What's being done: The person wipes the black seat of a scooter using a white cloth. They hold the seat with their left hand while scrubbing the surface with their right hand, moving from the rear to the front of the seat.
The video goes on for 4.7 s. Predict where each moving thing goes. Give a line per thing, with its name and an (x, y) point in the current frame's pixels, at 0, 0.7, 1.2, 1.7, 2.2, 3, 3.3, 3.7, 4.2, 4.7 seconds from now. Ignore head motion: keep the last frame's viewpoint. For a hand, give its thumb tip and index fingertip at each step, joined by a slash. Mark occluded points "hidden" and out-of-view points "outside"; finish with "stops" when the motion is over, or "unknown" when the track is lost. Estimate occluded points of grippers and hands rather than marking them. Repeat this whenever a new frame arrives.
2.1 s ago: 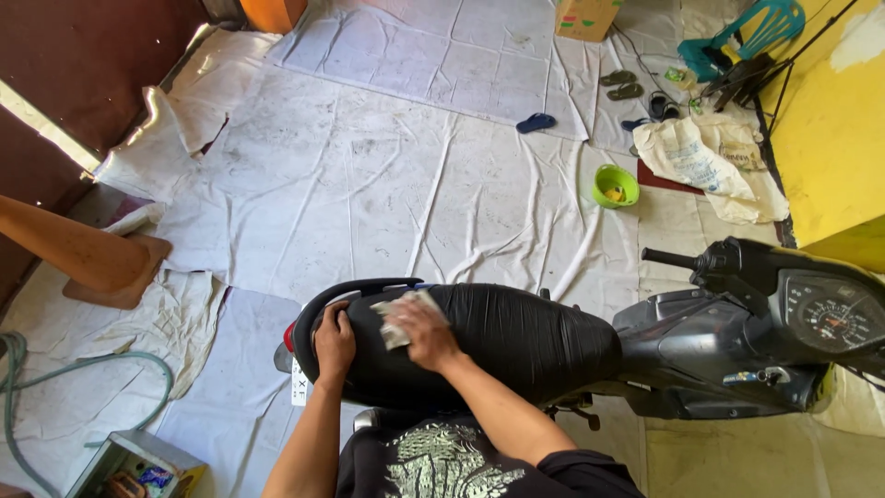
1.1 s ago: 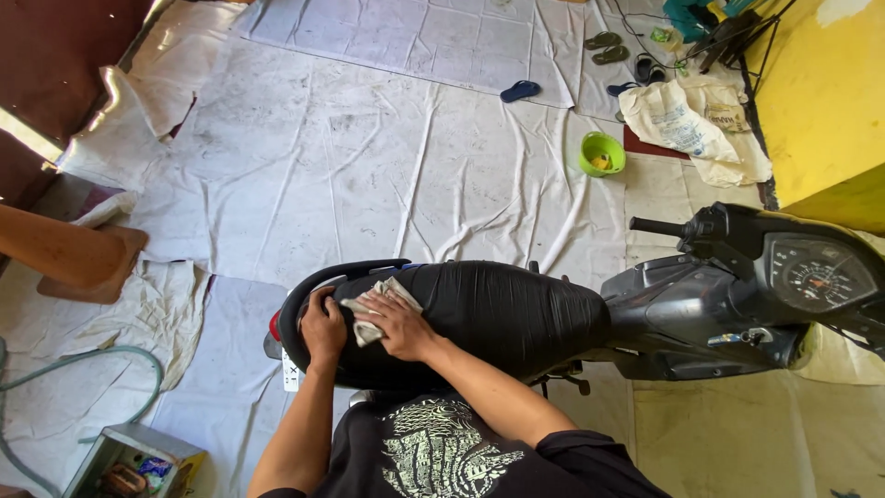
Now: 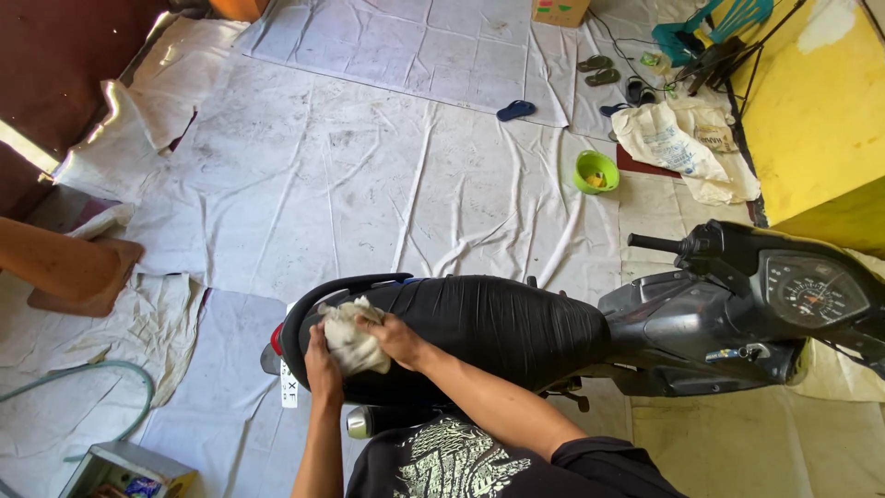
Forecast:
white cloth: (351, 336) (265, 325) (451, 323) (380, 317) (405, 312) (450, 300) (336, 322) (486, 298) (354, 314) (460, 305)
left hand: (316, 326)/(332, 312) (254, 312)/(262, 322) (470, 342)/(484, 321) (398, 317)/(402, 284) (412, 333)/(427, 310) (467, 315)/(480, 300) (346, 342)/(355, 315) (499, 303)/(518, 290) (354, 322)/(341, 304) (478, 309)/(487, 289)
right hand: (347, 321)/(346, 328) (454, 292)/(455, 283) (496, 307)/(488, 298) (541, 299)/(533, 296) (539, 305)/(529, 302) (542, 302)/(532, 301) stops

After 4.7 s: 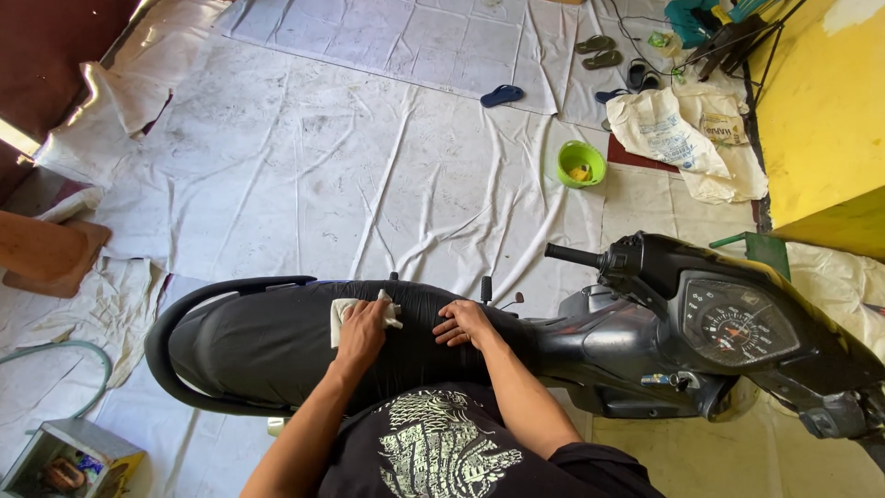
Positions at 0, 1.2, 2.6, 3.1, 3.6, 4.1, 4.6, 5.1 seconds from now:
white cloth: (359, 317) (426, 323) (470, 299) (268, 304) (489, 312) (315, 294) (388, 314) (495, 308)
left hand: (380, 322)/(390, 301) (428, 292)/(432, 297) (245, 313)/(245, 303) (233, 312)/(244, 301) (231, 309)/(241, 299) (228, 312)/(237, 301) (225, 309)/(235, 307) (221, 305)/(232, 301)
right hand: (449, 309)/(443, 312) (444, 296)/(434, 292) (476, 312)/(469, 299) (265, 323)/(240, 309) (493, 318)/(487, 301) (313, 308)/(294, 289) (385, 326)/(371, 309) (492, 314)/(501, 304)

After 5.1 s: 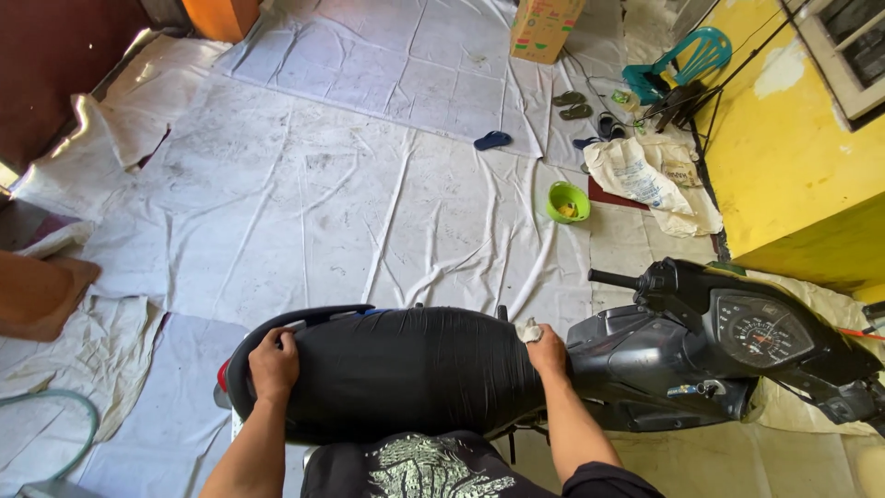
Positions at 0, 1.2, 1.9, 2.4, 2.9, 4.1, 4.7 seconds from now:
white cloth: (530, 332) (496, 321) (481, 345) (335, 359) (498, 320) (541, 328) (418, 314)
left hand: (285, 335)/(293, 332) (300, 349)/(290, 333) (299, 350)/(289, 335) (283, 345)/(287, 336) (295, 341)/(287, 331) (306, 349)/(298, 336) (324, 338)/(315, 320)
right hand: (529, 338)/(534, 328) (481, 319)/(505, 324) (485, 356)/(477, 344) (333, 371)/(325, 363) (500, 334)/(499, 315) (545, 344)/(541, 324) (413, 324)/(404, 307)

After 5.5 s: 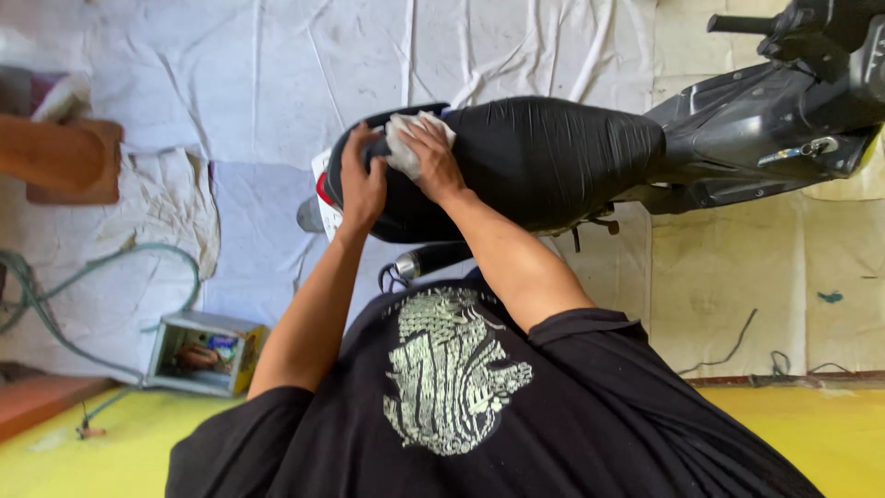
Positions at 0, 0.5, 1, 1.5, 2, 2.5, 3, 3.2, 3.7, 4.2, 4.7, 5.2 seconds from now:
white cloth: (415, 142) (438, 147) (506, 152) (462, 131) (412, 141) (510, 127) (396, 152) (423, 142) (510, 153) (496, 115) (439, 138) (376, 166)
left hand: (380, 161)/(378, 135) (475, 173)/(449, 124) (521, 175)/(529, 146) (467, 158)/(459, 120) (410, 153)/(410, 139) (527, 127)/(521, 108) (394, 178)/(395, 150) (434, 156)/(435, 129) (491, 136)/(486, 130) (342, 176)/(344, 167) (328, 172)/(347, 162) (334, 175)/(337, 161)
right hand: (406, 160)/(396, 130) (470, 178)/(480, 116) (558, 147)/(566, 114) (563, 142)/(575, 109) (571, 141)/(577, 114) (571, 135)/(576, 108) (575, 135)/(577, 112) (555, 129)/(559, 111) (499, 145)/(501, 142) (476, 113)/(477, 94) (458, 142)/(439, 129) (375, 169)/(354, 152)

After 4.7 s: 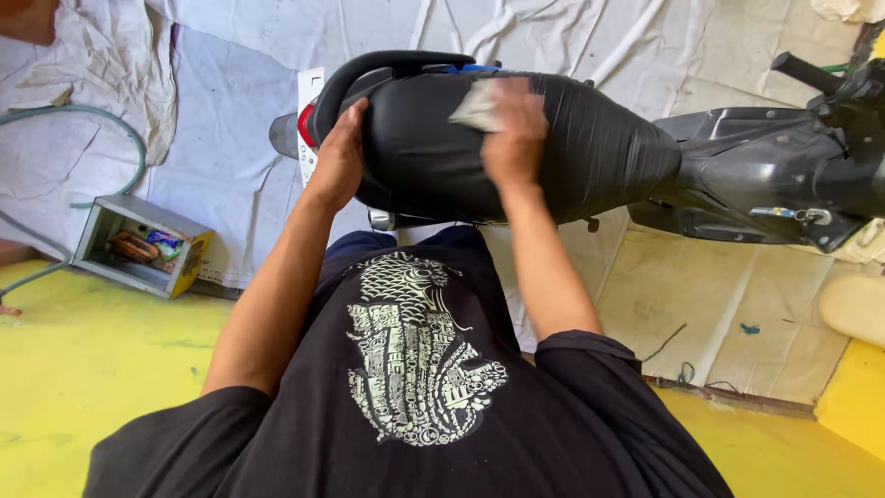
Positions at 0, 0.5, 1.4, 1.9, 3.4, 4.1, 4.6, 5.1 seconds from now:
white cloth: (484, 105) (404, 116) (503, 84) (653, 131) (434, 75) (501, 118) (547, 106) (539, 125)
left hand: (350, 112)/(371, 101) (355, 115)/(360, 96) (375, 121)/(350, 117) (353, 113)/(344, 121) (388, 103)/(382, 85) (372, 105)/(367, 88) stops
right hand: (504, 116)/(488, 95) (402, 119)/(384, 93) (511, 97)/(518, 82) (658, 139)/(656, 136) (451, 72)/(441, 61) (427, 108)/(456, 74) (504, 77)/(506, 73) (539, 77)/(532, 80)

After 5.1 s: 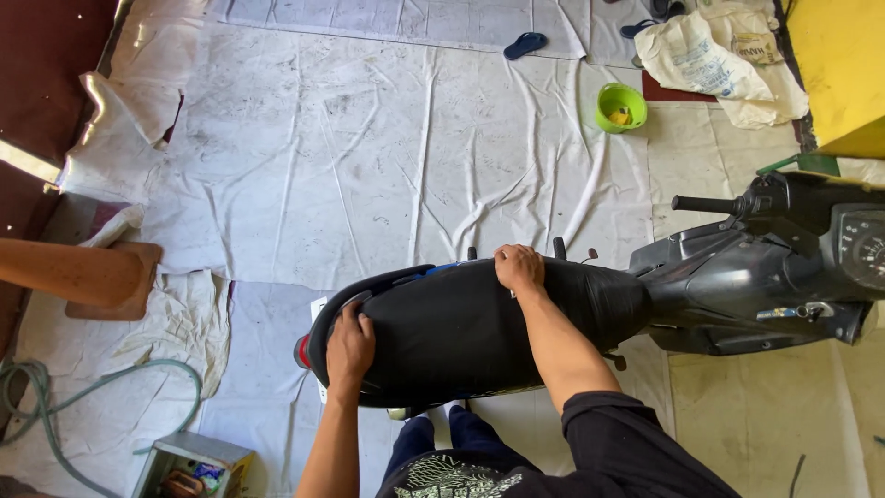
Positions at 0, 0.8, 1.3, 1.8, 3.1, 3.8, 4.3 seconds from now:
white cloth: (513, 286) (502, 250) (482, 290) (530, 280) (470, 273) (446, 269) (589, 262)
right hand: (498, 253)/(496, 255) (508, 255)/(505, 241) (488, 266)/(481, 269) (531, 273)/(540, 264) (500, 285)/(475, 267) (466, 279)/(448, 258) (605, 278)/(592, 262)

